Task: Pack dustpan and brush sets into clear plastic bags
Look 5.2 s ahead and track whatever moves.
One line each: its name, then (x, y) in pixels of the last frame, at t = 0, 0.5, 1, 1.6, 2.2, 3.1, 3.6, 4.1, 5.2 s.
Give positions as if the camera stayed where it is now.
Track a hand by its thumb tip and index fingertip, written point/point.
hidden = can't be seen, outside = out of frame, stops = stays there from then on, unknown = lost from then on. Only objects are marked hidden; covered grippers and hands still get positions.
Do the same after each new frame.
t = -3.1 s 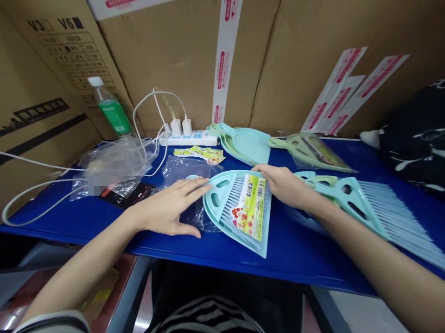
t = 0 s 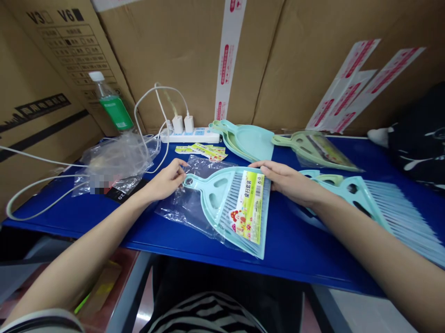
light blue dustpan and brush set with label: (234, 203) (232, 196) (227, 194) (226, 192) (226, 191) (221, 191) stops
clear plastic bag: (197, 199) (201, 196) (206, 196) (213, 197) (218, 197) (222, 200) (227, 200) stops
left hand: (184, 175)/(187, 169) (181, 175)/(185, 170) (179, 172)/(185, 175) (178, 171)/(183, 177) (179, 172)/(184, 177) (174, 170)/(180, 172) (169, 169)/(177, 172) stops
right hand: (254, 168)/(248, 171) (253, 164)/(244, 167) (249, 182)/(244, 160) (248, 183)/(244, 161) (241, 198)/(231, 175) (252, 189)/(238, 165) (256, 188)/(240, 178) (250, 186)/(240, 178) (235, 189)/(233, 180)

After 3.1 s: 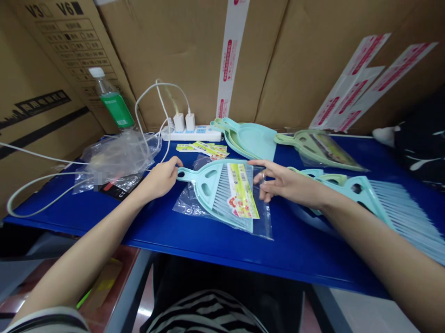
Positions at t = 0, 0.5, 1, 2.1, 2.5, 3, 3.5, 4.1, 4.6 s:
light blue dustpan and brush set with label: (222, 190) (219, 189) (219, 189) (219, 189) (219, 189) (219, 189) (219, 189) (218, 195) (221, 201)
clear plastic bag: (224, 199) (229, 199) (230, 200) (230, 199) (230, 198) (230, 200) (230, 201) (228, 207) (228, 216)
left hand: (175, 168)/(182, 171) (170, 167)/(178, 170) (170, 169)/(177, 171) (171, 170)/(178, 173) (171, 170)/(178, 172) (171, 170)/(179, 172) (171, 169)/(178, 172) (180, 168)/(187, 168) (197, 186)/(202, 187)
right hand: (254, 188)/(240, 164) (258, 187)/(242, 177) (252, 185)/(242, 177) (237, 188)/(235, 178) (250, 177)/(240, 172) (256, 173)/(247, 172) (260, 174)/(251, 176) (261, 174)/(250, 173) (270, 184)/(261, 188)

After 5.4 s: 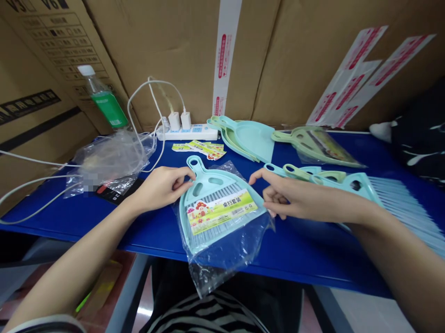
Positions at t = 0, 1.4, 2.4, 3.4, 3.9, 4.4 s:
light blue dustpan and brush set with label: (218, 205) (222, 204) (223, 188) stops
clear plastic bag: (222, 227) (225, 221) (224, 200) stops
left hand: (192, 183)/(193, 184) (189, 194)/(191, 196) (202, 207)/(202, 203) (204, 204)/(213, 199) (204, 205)/(213, 199) (195, 203)/(223, 206)
right hand: (262, 208)/(247, 191) (268, 227)/(274, 220) (249, 218)/(256, 207) (245, 201)/(231, 204) (245, 203)/(232, 205) (251, 205)/(233, 207)

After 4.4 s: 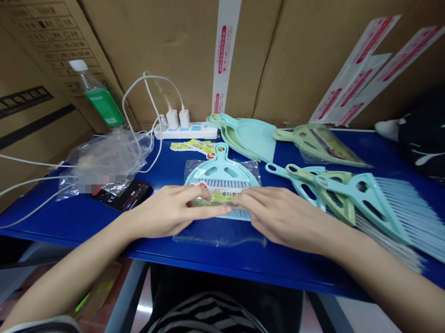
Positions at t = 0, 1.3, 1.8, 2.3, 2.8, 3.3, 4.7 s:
clear plastic bag: (222, 203) (222, 203) (222, 204) (223, 204) (223, 196) stops
left hand: (193, 207)/(223, 210) (182, 211)/(187, 222) (180, 214)/(184, 222) (174, 217)/(190, 227) (186, 209)/(184, 215) (196, 204)/(190, 212) (197, 202)/(193, 210)
right hand: (252, 209)/(233, 210) (247, 213)/(260, 227) (245, 215)/(230, 198) (245, 222)/(227, 198) (241, 215)/(231, 201) (250, 211)/(258, 225) (250, 200)/(257, 210)

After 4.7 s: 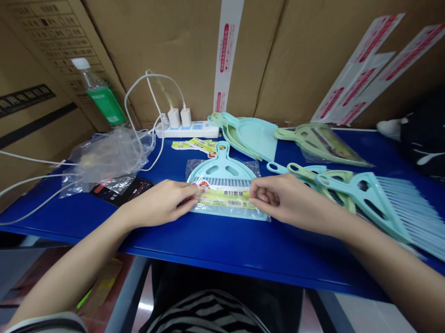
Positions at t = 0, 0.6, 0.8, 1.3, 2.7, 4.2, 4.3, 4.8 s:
left hand: (199, 200)/(195, 208) (194, 199)/(190, 205) (194, 199)/(190, 204) (193, 199)/(192, 203) (193, 188)/(195, 185) (182, 189)/(202, 196) (180, 188)/(200, 197) (173, 184)/(190, 195)
right hand: (252, 198)/(259, 208) (251, 195)/(248, 198) (247, 196)/(250, 201) (247, 192)/(244, 197) (243, 197)/(221, 203) (258, 197)/(235, 206) (259, 198)/(238, 208) (268, 197)/(250, 209)

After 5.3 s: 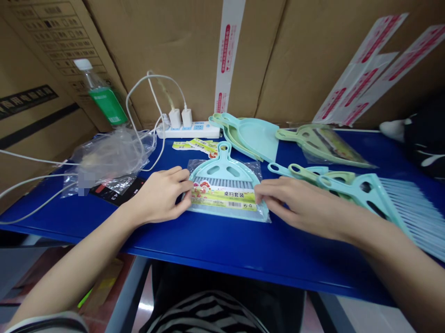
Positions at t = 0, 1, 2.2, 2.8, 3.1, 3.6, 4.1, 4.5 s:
left hand: (190, 190)/(186, 197) (206, 205)/(210, 198) (205, 204)/(209, 199) (205, 203)/(211, 196) (206, 203)/(208, 198) (198, 186)/(189, 190) (210, 209)/(217, 200) (211, 206)/(214, 201)
right hand: (262, 196)/(261, 210) (248, 195)/(246, 202) (247, 201)/(227, 201) (247, 201)/(230, 203) (248, 201)/(234, 204) (249, 200)/(229, 201) (238, 204)/(221, 201) (237, 205)/(221, 202)

